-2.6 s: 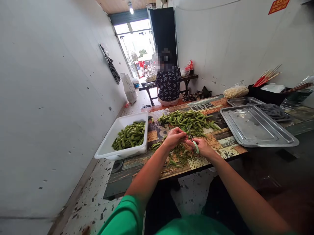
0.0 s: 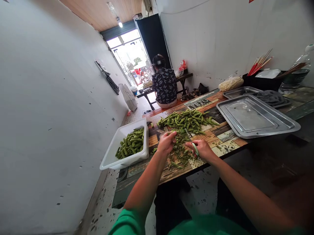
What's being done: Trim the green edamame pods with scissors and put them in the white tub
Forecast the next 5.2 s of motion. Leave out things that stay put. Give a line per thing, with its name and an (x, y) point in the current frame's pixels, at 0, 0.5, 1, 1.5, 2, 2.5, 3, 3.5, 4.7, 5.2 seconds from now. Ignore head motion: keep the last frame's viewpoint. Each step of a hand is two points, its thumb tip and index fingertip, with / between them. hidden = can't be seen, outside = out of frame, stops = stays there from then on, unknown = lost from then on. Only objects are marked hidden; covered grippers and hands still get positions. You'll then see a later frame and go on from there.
scissors with pale green handles: (192, 143) (206, 136) (201, 140) (189, 141) (189, 141) (192, 142) (190, 142) (204, 138) (197, 142) (195, 142)
left hand: (176, 131)/(172, 132) (173, 127)/(175, 125) (183, 130)/(184, 129) (183, 133)/(181, 131) (184, 136)/(184, 135) (181, 128)/(176, 131) (181, 129)/(176, 132) (187, 129)/(186, 128) (192, 136)/(187, 136) (191, 138)/(186, 139)
right hand: (185, 143)/(191, 149) (199, 136)/(200, 141) (193, 141)/(198, 146) (183, 144)/(189, 147) (181, 143)/(188, 148) (184, 142)/(189, 148) (182, 142)/(188, 147) (198, 134)/(198, 141) (189, 143)/(194, 148) (189, 145)/(193, 150)

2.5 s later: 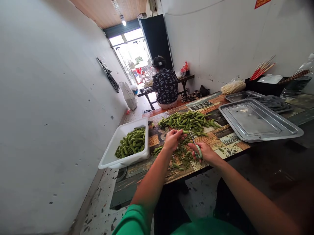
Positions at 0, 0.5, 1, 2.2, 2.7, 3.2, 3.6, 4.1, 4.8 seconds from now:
scissors with pale green handles: (195, 144) (194, 143) (208, 140) (200, 144) (198, 144) (199, 144) (196, 143) (206, 141) (206, 143)
green edamame pod: hidden hidden hidden (192, 136) (190, 137) (186, 133) (187, 134) hidden hidden
left hand: (184, 129)/(179, 132) (185, 130)/(179, 133) (189, 130)/(189, 129) (195, 138)/(189, 138) (194, 139)/(188, 140) (190, 131)/(187, 136) (191, 131)/(187, 136) (138, 129)/(131, 125) (177, 136)/(179, 137)
right hand: (187, 144)/(192, 149) (185, 144)/(190, 148) (201, 136)/(201, 143) (192, 144)/(196, 150) (192, 147)/(196, 152) (191, 144)/(196, 149) (188, 144)/(193, 151) (200, 141)/(201, 146) (199, 143)/(201, 148)

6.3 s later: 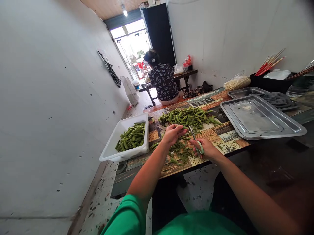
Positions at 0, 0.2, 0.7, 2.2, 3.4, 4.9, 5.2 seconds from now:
scissors with pale green handles: (196, 140) (196, 139) (195, 139) (195, 141) (193, 143) (206, 138) (200, 140)
left hand: (184, 126)/(180, 127) (185, 127)/(179, 130) (187, 130)/(181, 134) (188, 133)/(187, 132) (181, 127)/(174, 131) (191, 131)/(192, 131) (193, 130)/(191, 130)
right hand: (188, 140)/(192, 145) (188, 140)/(192, 145) (188, 138)/(191, 145) (187, 142)/(193, 146) (186, 143)/(190, 148) (198, 138)/(202, 143) (193, 142)/(198, 146)

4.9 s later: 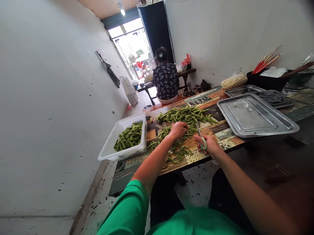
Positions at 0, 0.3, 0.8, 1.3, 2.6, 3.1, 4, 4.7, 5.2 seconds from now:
scissors with pale green handles: (201, 136) (195, 139) (193, 139) (192, 140) (197, 138) stops
left hand: (188, 130)/(188, 129) (189, 129)/(187, 129) (188, 133)/(185, 133) (186, 127)/(182, 128) (188, 131)/(186, 134) (188, 132)/(187, 133) (185, 127)/(180, 129) (141, 121)/(137, 116) (179, 129)/(179, 128)
right hand: (193, 136)/(197, 141) (188, 140)/(193, 144) (186, 141)/(192, 147) (185, 140)/(190, 145) (189, 137)/(192, 143) (190, 139)/(194, 145) (187, 136)/(189, 142) (192, 136)/(193, 142) (189, 138)/(192, 144)

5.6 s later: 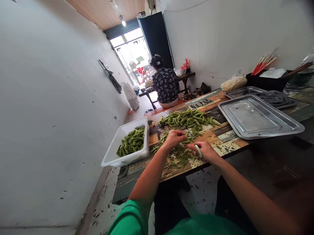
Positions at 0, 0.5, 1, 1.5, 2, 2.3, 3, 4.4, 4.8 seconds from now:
scissors with pale green handles: (195, 144) (196, 145) (198, 143) (197, 144) (206, 141) (207, 142) (202, 145) (194, 144) (197, 145)
green edamame pod: hidden hidden hidden hidden hidden (190, 136) (191, 137) (184, 138) (172, 136)
left hand: (188, 137)/(187, 137) (187, 136)/(186, 137) (188, 133)/(184, 133) (188, 134)/(183, 133) (180, 131)/(177, 130) (191, 139)/(191, 136) (190, 137)/(187, 140) (187, 136)/(183, 137) (172, 132)/(168, 132)
right hand: (188, 146)/(192, 150) (190, 148)/(192, 150) (191, 144)/(195, 149) (190, 143)/(194, 149) (199, 139)/(200, 145) (201, 140)/(202, 146) (194, 147)/(199, 151) (186, 145)/(191, 151) (190, 144)/(195, 150)

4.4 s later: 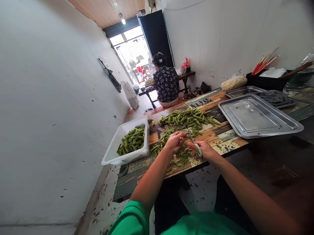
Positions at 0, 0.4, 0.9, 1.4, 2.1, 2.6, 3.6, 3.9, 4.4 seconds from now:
scissors with pale green handles: (194, 143) (196, 143) (205, 138) (206, 140) (203, 139) (197, 140) (192, 141) (190, 139) (202, 138)
green edamame pod: (184, 137) (172, 135) hidden hidden hidden hidden hidden hidden hidden
left hand: (187, 134)/(183, 136) (172, 130)/(168, 131) (166, 131)/(165, 124) unknown
right hand: (186, 143)/(191, 149) (190, 143)/(194, 149) (199, 138)/(199, 142) (200, 139)/(201, 143) (197, 138)/(198, 144) (190, 141)/(194, 145) (185, 141)/(190, 147) (184, 139)/(189, 146) (196, 135)/(197, 142)

